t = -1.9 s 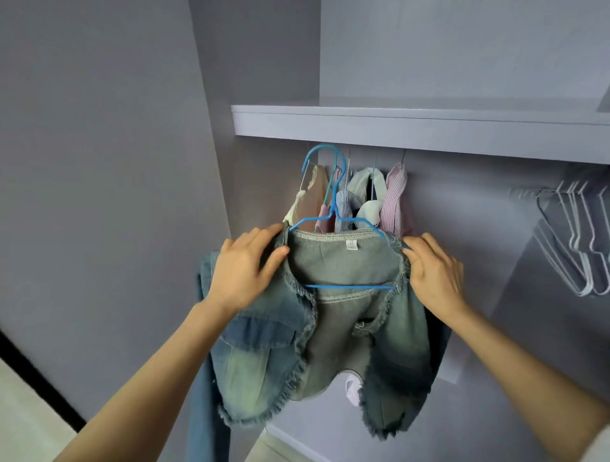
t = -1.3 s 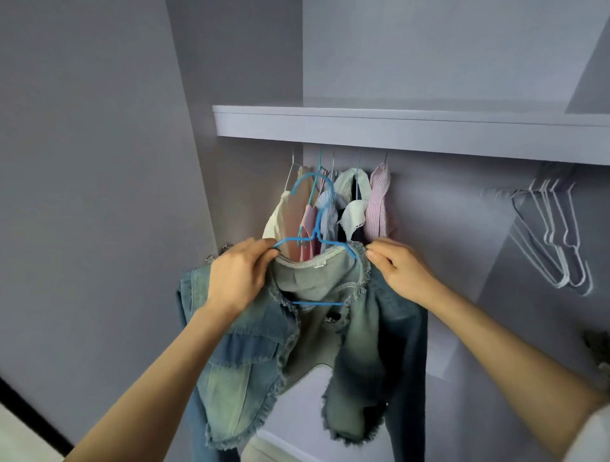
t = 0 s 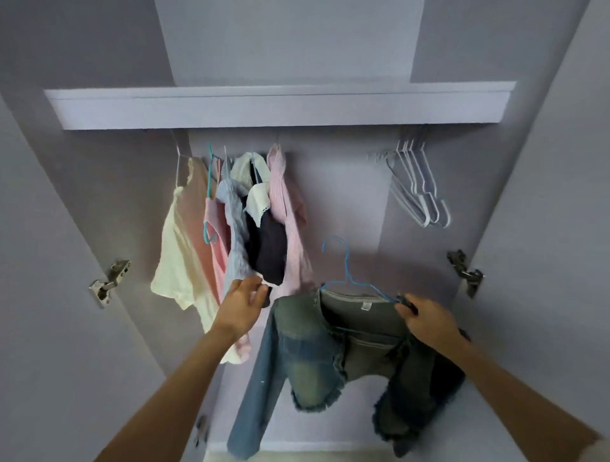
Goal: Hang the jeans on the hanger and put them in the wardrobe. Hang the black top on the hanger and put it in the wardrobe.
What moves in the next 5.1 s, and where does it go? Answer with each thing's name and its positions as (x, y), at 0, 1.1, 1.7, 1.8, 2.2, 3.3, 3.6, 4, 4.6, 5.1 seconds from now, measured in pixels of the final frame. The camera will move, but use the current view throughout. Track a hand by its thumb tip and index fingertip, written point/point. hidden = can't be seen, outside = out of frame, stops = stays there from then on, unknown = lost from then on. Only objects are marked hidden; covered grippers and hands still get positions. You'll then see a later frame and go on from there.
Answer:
denim jacket: (353, 357) (394, 309) (381, 288) (375, 281) (329, 266) (315, 255) (303, 356) stops
blue hanger: (349, 283) (399, 227) (370, 200) (365, 189) (325, 174) (305, 155) stops
pink striped shirt: (289, 229) (320, 228) (287, 231) (283, 235) (273, 254) (278, 255) stops
left hand: (264, 286)/(262, 281) (344, 223)/(350, 201) (276, 223)/(279, 219) (272, 223)/(273, 220) (267, 222)/(273, 208) (268, 240)/(267, 222) (217, 297)/(216, 280) outside unknown
right hand: (398, 302)/(403, 308) (414, 255)/(411, 258) (382, 226)/(377, 230) (375, 214)/(369, 219) (333, 203)/(331, 206) (315, 224)/(318, 207) (260, 288)/(253, 290) outside unknown

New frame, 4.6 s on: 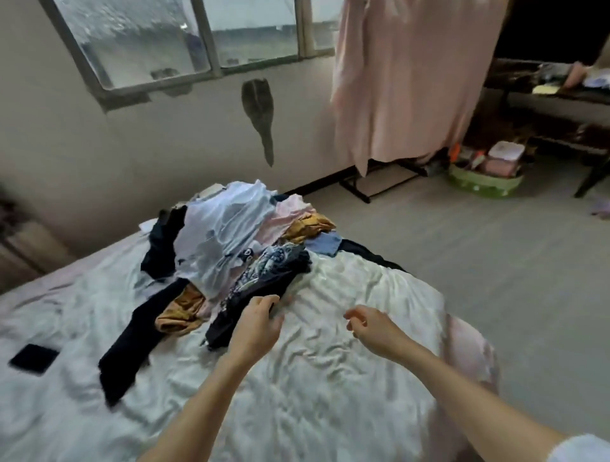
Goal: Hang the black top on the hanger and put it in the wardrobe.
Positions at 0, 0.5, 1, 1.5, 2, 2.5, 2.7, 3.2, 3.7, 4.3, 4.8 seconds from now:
black top: (262, 293) (258, 288) (264, 302) (343, 330) outside hidden hidden hidden hidden hidden hidden
left hand: (280, 311)/(278, 293) (249, 306)/(241, 288) (263, 289)/(265, 288) (334, 295)/(347, 302) outside unknown
right hand: (351, 316)/(341, 316) (288, 301)/(286, 299) (280, 300)/(275, 300) (352, 309)/(351, 294) outside unknown

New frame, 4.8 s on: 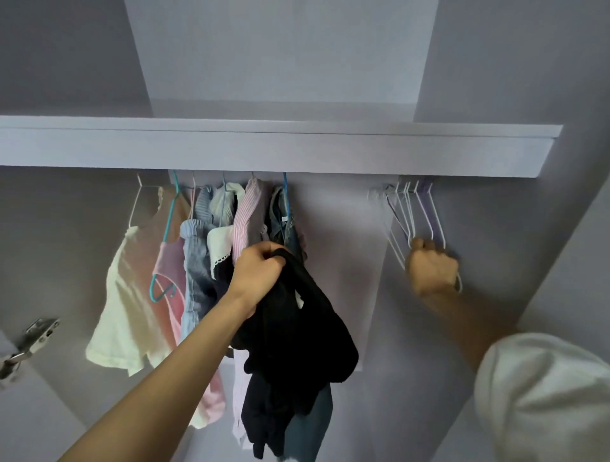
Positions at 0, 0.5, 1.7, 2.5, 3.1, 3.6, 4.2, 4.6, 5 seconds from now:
black top: (291, 338) (283, 372) outside outside outside outside outside outside outside
white wire hanger: (402, 229) (391, 248) (257, 367) (60, 361) (45, 371) (89, 322) (62, 407) (56, 416) (53, 426)
left hand: (276, 262)/(293, 254) (268, 293)/(282, 286) (227, 397)/(237, 364) (16, 393)/(40, 417) outside outside outside outside outside
right hand: (422, 256)/(422, 244) (407, 271)/(399, 271) outside (172, 322)/(167, 344) (162, 325)/(156, 361) (153, 307)/(151, 334) (122, 306)/(126, 325) (53, 342)/(87, 359) (56, 349)/(77, 388)

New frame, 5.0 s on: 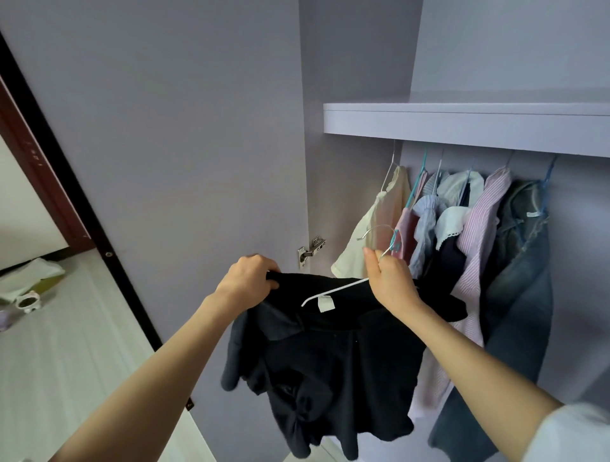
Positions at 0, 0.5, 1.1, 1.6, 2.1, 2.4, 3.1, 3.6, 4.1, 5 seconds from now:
denim jacket: (519, 300) (519, 300) (519, 300) (519, 300) (519, 300) (519, 300) (519, 300) (519, 300) (519, 300) (535, 307)
black top: (338, 352) (336, 365) (355, 361) (350, 373) (356, 354) (342, 357) (362, 365) (385, 348) outside (594, 295)
white wire hanger: (367, 288) (363, 291) (375, 296) (372, 288) (372, 282) (373, 279) (361, 276) (394, 284) (566, 406) outside
left hand: (272, 279)/(278, 273) (294, 269)/(287, 255) (293, 282)/(295, 260) (320, 278)/(326, 286) (310, 280)/(319, 284) (308, 285)/(319, 282) (298, 280)/(309, 275) (340, 280)/(344, 286) (456, 333)/(463, 326) (558, 281)/(558, 251)
right hand: (365, 248)/(374, 275) (368, 245)/(365, 267) (378, 248)/(380, 265) (388, 271)/(390, 265) (439, 284)/(440, 281) (469, 305)/(460, 279) (524, 310)/(515, 309) (487, 328)/(483, 300) outside outside

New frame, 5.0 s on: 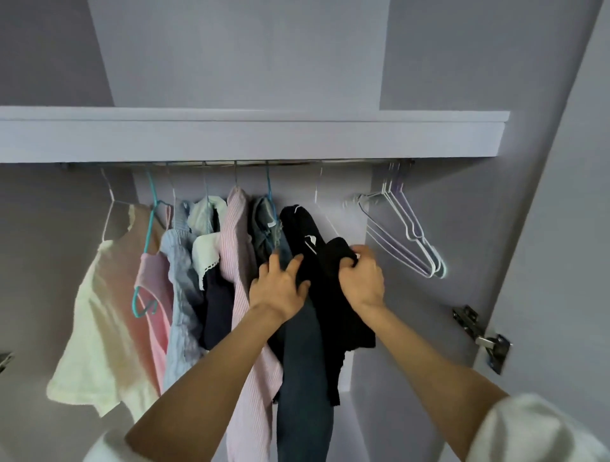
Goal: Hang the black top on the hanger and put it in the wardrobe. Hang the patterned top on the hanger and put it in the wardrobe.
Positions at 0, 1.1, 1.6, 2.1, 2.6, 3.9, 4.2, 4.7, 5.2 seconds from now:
denim jacket: (295, 319) (278, 271) stops
black top: (329, 281) (304, 258) stops
white wire hanger: (324, 217) (293, 210) stops
blue and cream patterned top: hidden hidden hidden hidden hidden hidden hidden outside (293, 441)
left hand: (306, 279)/(297, 252) (91, 455)/(97, 417) unknown
right hand: (351, 259)/(350, 247) (185, 420)/(173, 404) unknown

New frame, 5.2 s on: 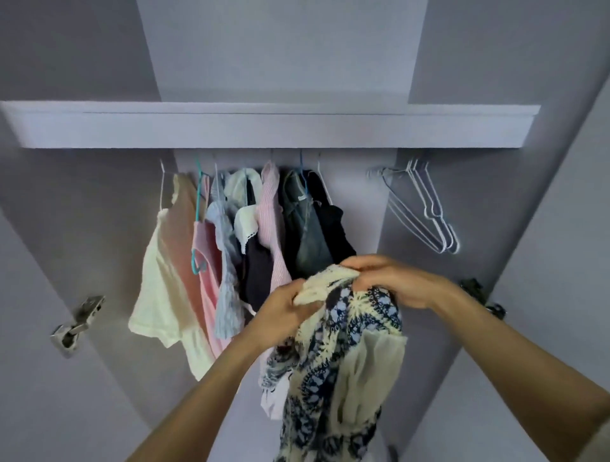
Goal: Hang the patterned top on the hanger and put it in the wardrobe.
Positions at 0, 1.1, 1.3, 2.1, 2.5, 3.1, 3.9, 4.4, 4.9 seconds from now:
blue and cream patterned top: (338, 362) (349, 305) (335, 307) (332, 304) (328, 332) (305, 366) (269, 345) (286, 380) (247, 390)
white wire hanger: (419, 210) (419, 210) (417, 199) (401, 207) (409, 230) (385, 298) (331, 308) (331, 306) (290, 278)
left hand: (322, 302)/(324, 291) (344, 261)/(346, 269) (335, 259)/(325, 271) (330, 246)/(319, 264) (323, 253)/(317, 266) (288, 269)/(287, 270) (296, 331)/(293, 330) (278, 287)/(270, 290) (215, 263)/(215, 273)
right hand: (345, 290)/(328, 281) (383, 231)/(371, 225) (422, 235)/(426, 221) (416, 209)/(426, 205) (407, 268)/(408, 266) (397, 271)/(391, 292) (335, 266)/(340, 297) (326, 258)/(329, 260) (300, 323)/(291, 320)

